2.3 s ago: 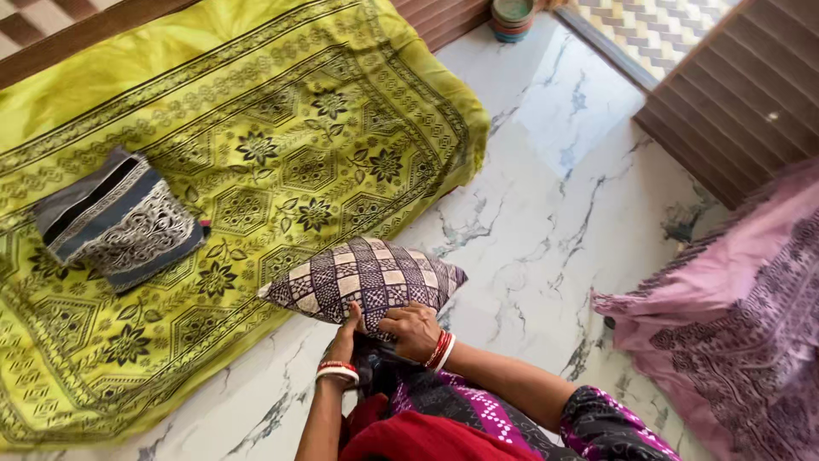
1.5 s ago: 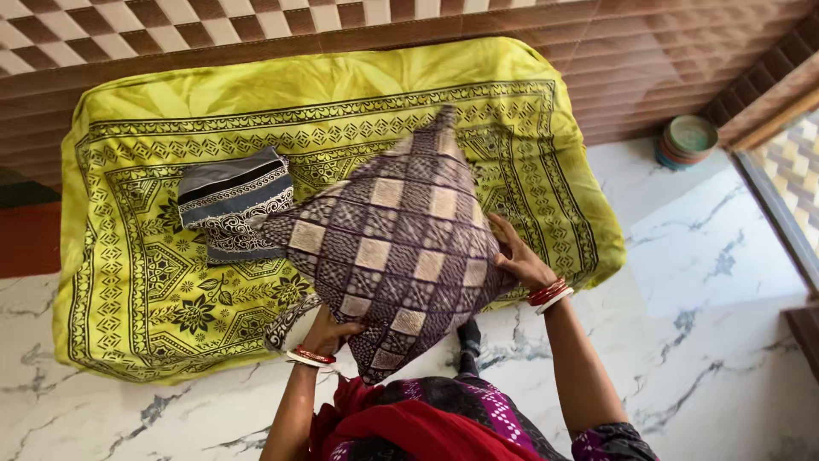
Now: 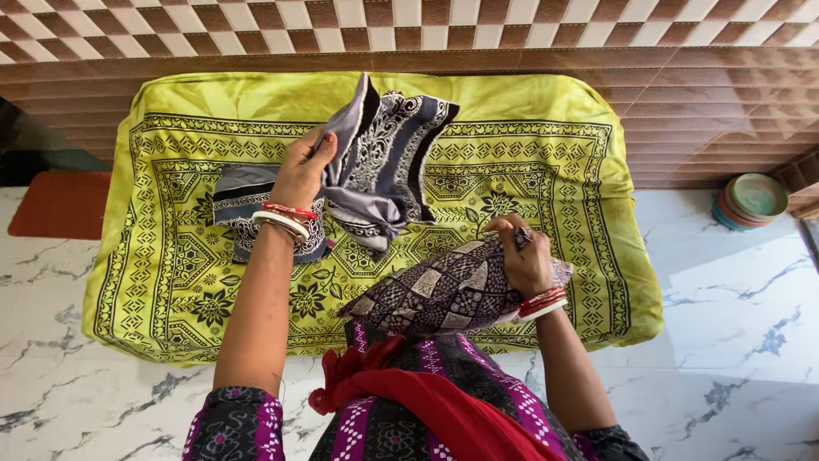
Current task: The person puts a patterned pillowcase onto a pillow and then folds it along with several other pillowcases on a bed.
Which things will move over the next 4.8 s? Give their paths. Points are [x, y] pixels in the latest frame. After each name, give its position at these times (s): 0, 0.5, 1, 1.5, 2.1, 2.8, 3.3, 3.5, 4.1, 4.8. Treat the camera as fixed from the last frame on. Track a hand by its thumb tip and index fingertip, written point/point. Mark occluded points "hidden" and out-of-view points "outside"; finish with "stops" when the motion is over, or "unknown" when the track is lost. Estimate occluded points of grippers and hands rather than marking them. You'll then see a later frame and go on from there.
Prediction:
purple checkered pillow: [450, 289] [421, 309] [446, 295] [436, 313] [481, 307] [478, 310] [395, 334] [405, 331] [413, 324] [417, 309]
grey patterned pillowcase: [384, 156] [410, 183] [414, 203] [374, 199] [375, 232] [400, 192] [457, 180] [453, 200] [452, 192] [426, 186]
left hand: [339, 140]/[350, 139] [419, 190]/[400, 123] [373, 192]/[351, 160] [342, 195]/[338, 154] [376, 204]/[362, 169] [413, 160]/[389, 123] [447, 218]/[403, 152] [454, 250]/[411, 174] [427, 217]/[396, 174] [400, 203]/[347, 178]
right hand: [501, 220]/[489, 226] [443, 234]/[446, 233] [472, 236]/[489, 229] [443, 273]/[444, 269] [569, 235]/[574, 231] [592, 214]/[592, 215] [494, 225]/[489, 229] [536, 224]/[534, 219] [520, 212]/[526, 196] [497, 234]/[507, 205]

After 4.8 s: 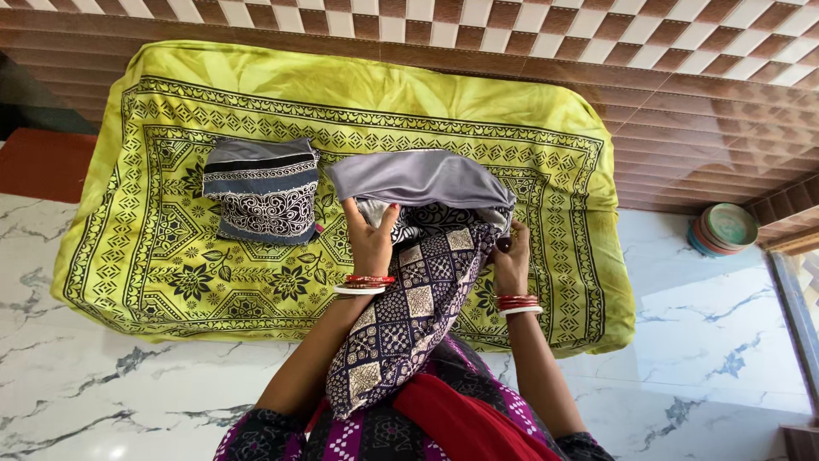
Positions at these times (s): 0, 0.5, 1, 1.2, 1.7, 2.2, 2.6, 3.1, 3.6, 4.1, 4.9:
purple checkered pillow: [403, 314] [399, 320] [421, 282] [416, 265] [354, 226] [390, 267] [411, 274] [388, 241] [391, 245] [372, 233] [338, 217]
grey patterned pillowcase: [425, 192] [432, 204] [468, 193] [490, 169] [455, 173] [466, 158] [441, 138] [437, 153] [481, 209] [449, 196] [421, 164]
left hand: [397, 207]/[346, 176] [424, 263]/[413, 225] [433, 294]/[389, 242] [390, 271]/[380, 256] [307, 280]/[305, 271] [352, 299]/[355, 282] [359, 304]/[368, 288] [358, 271]/[371, 260] [378, 242]/[387, 233] [361, 233]/[365, 227] [329, 235]/[328, 235]
right hand: [490, 247]/[503, 218] [476, 231]/[475, 244] [415, 214]/[420, 215] [424, 198]/[436, 180] [475, 138]/[477, 144] [483, 119]/[477, 121] [499, 102]/[486, 110] [441, 200]/[437, 187] [445, 212]/[433, 202] [426, 237]/[427, 230] [465, 212]/[487, 184]

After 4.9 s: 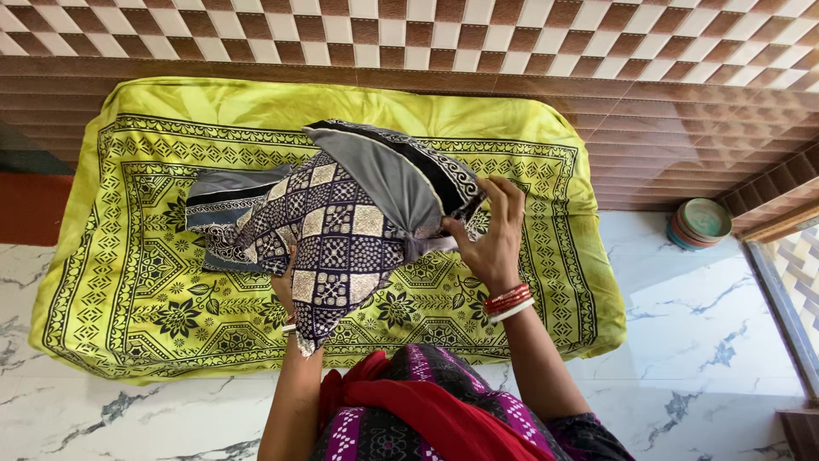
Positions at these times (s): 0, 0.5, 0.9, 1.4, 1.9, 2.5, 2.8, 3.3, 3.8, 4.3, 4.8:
purple checkered pillow: [326, 237] [326, 224] [394, 222] [390, 208] [459, 240] [483, 294] [483, 305] [486, 305] [543, 241] [464, 268] [468, 258]
grey patterned pillowcase: [407, 179] [434, 239] [450, 215] [426, 261] [426, 261] [388, 221] [382, 231] [391, 222] [395, 215] [406, 194] [451, 171]
left hand: [319, 256]/[318, 256] [341, 251]/[316, 242] [369, 270]/[369, 260] [369, 244]/[366, 234] [466, 288]/[468, 276] [381, 276]/[386, 272] [376, 280]/[378, 266] [376, 218]/[372, 218] [397, 182]/[390, 189] [405, 152]/[396, 165] [433, 204]/[433, 194]
right hand: [454, 222]/[474, 193] [391, 262]/[381, 253] [477, 225]/[467, 206] [478, 209]/[453, 198] [472, 266]/[468, 270] [497, 317]/[500, 312] [493, 312]/[502, 317] [497, 313]/[504, 310] [546, 292]/[554, 281] [495, 294]/[495, 278] [503, 277]/[499, 270]

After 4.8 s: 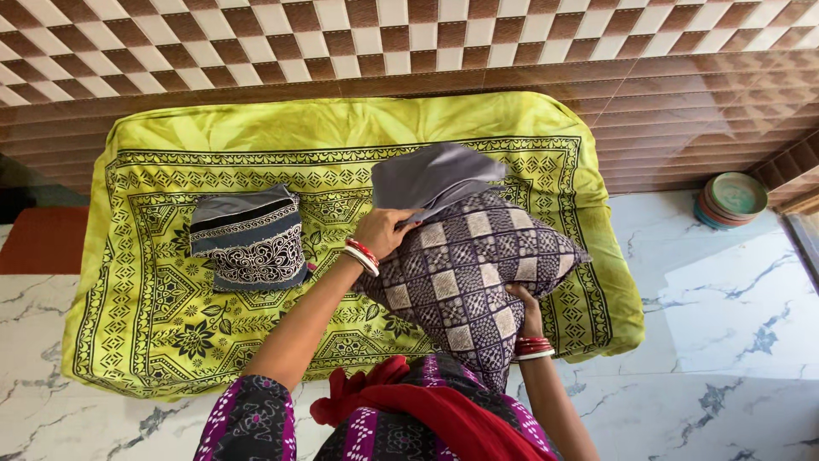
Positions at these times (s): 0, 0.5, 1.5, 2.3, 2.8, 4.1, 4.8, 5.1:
purple checkered pillow: [471, 271] [495, 261] [451, 277] [516, 242] [518, 253] [547, 252] stops
grey patterned pillowcase: [433, 183] [418, 188] [391, 204] [493, 166] [509, 161] [472, 173] [497, 174] [488, 168]
left hand: [417, 222]/[418, 210] [396, 263]/[407, 224] [386, 187]/[392, 184] [400, 256]/[403, 256] [426, 210]/[419, 199] [444, 310]/[435, 279] [455, 313]/[462, 313] [424, 309]/[426, 297]
right hand: [511, 289]/[506, 281] [536, 285]/[526, 281] [478, 311]/[476, 298] [533, 267]/[533, 256] [537, 282]/[535, 270] [553, 265]/[545, 251] [557, 263]/[546, 252] [533, 269]/[541, 261]

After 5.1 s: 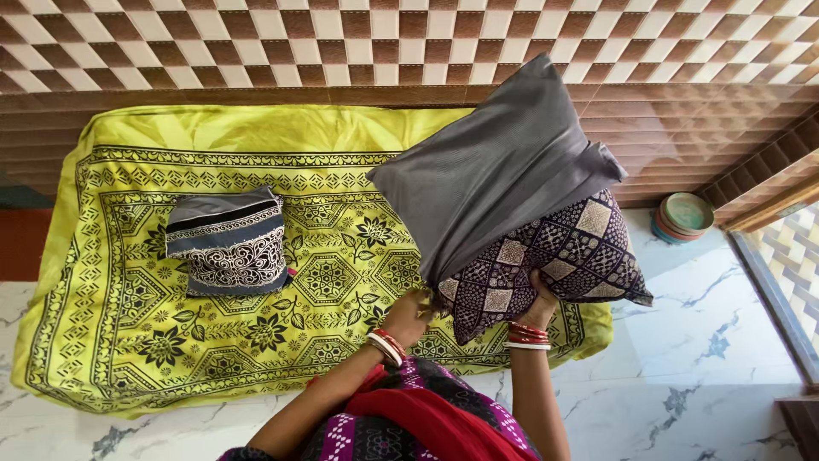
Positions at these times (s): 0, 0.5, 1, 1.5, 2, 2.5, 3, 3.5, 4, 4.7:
purple checkered pillow: [544, 256] [482, 275] [466, 289] [517, 281] [466, 281] [456, 286] [422, 288] [410, 301] [438, 298] [422, 273]
grey patterned pillowcase: [493, 173] [412, 199] [413, 240] [434, 235] [429, 246] [409, 276] [422, 293] [403, 287] [410, 284] [379, 277]
left hand: [430, 309]/[430, 298] [446, 226]/[405, 183] [452, 250]/[454, 245] [491, 303]/[497, 276] [423, 282]/[427, 259] [469, 339]/[463, 266] [417, 301]/[415, 259] [408, 319]/[414, 274] [426, 326]/[435, 283] [414, 282]/[413, 257]
right hand: [532, 271]/[538, 263] [492, 294]/[501, 277] [454, 296]/[464, 277] [486, 294]/[495, 275] [457, 284]/[472, 266] [476, 293]/[463, 291] [472, 297]/[498, 291] [454, 286]/[456, 281] [468, 265]/[466, 270] [437, 300]/[443, 312]

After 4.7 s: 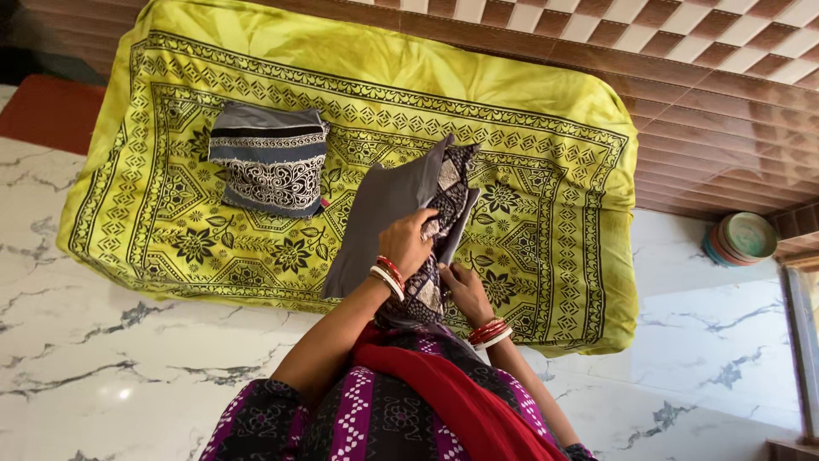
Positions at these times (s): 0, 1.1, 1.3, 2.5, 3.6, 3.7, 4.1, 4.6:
purple checkered pillow: [438, 230] [464, 215] [479, 206] [552, 230] hidden hidden hidden hidden
grey patterned pillowcase: [394, 224] [389, 203] [407, 202] [539, 220] [514, 185] stops
left hand: [428, 237]/[433, 212] [429, 234]/[408, 208] [423, 257]/[399, 244] [498, 292]/[496, 290] [496, 313]/[496, 308] [492, 312]/[492, 307] [495, 317]/[493, 312] [496, 334]/[496, 327]
right hand: [446, 260]/[449, 274] [442, 241]/[470, 220] [449, 238]/[479, 223] [528, 235]/[548, 245] [510, 253]/[501, 261] [502, 262]/[496, 264] [495, 286]/[496, 290] [511, 329]/[512, 333]

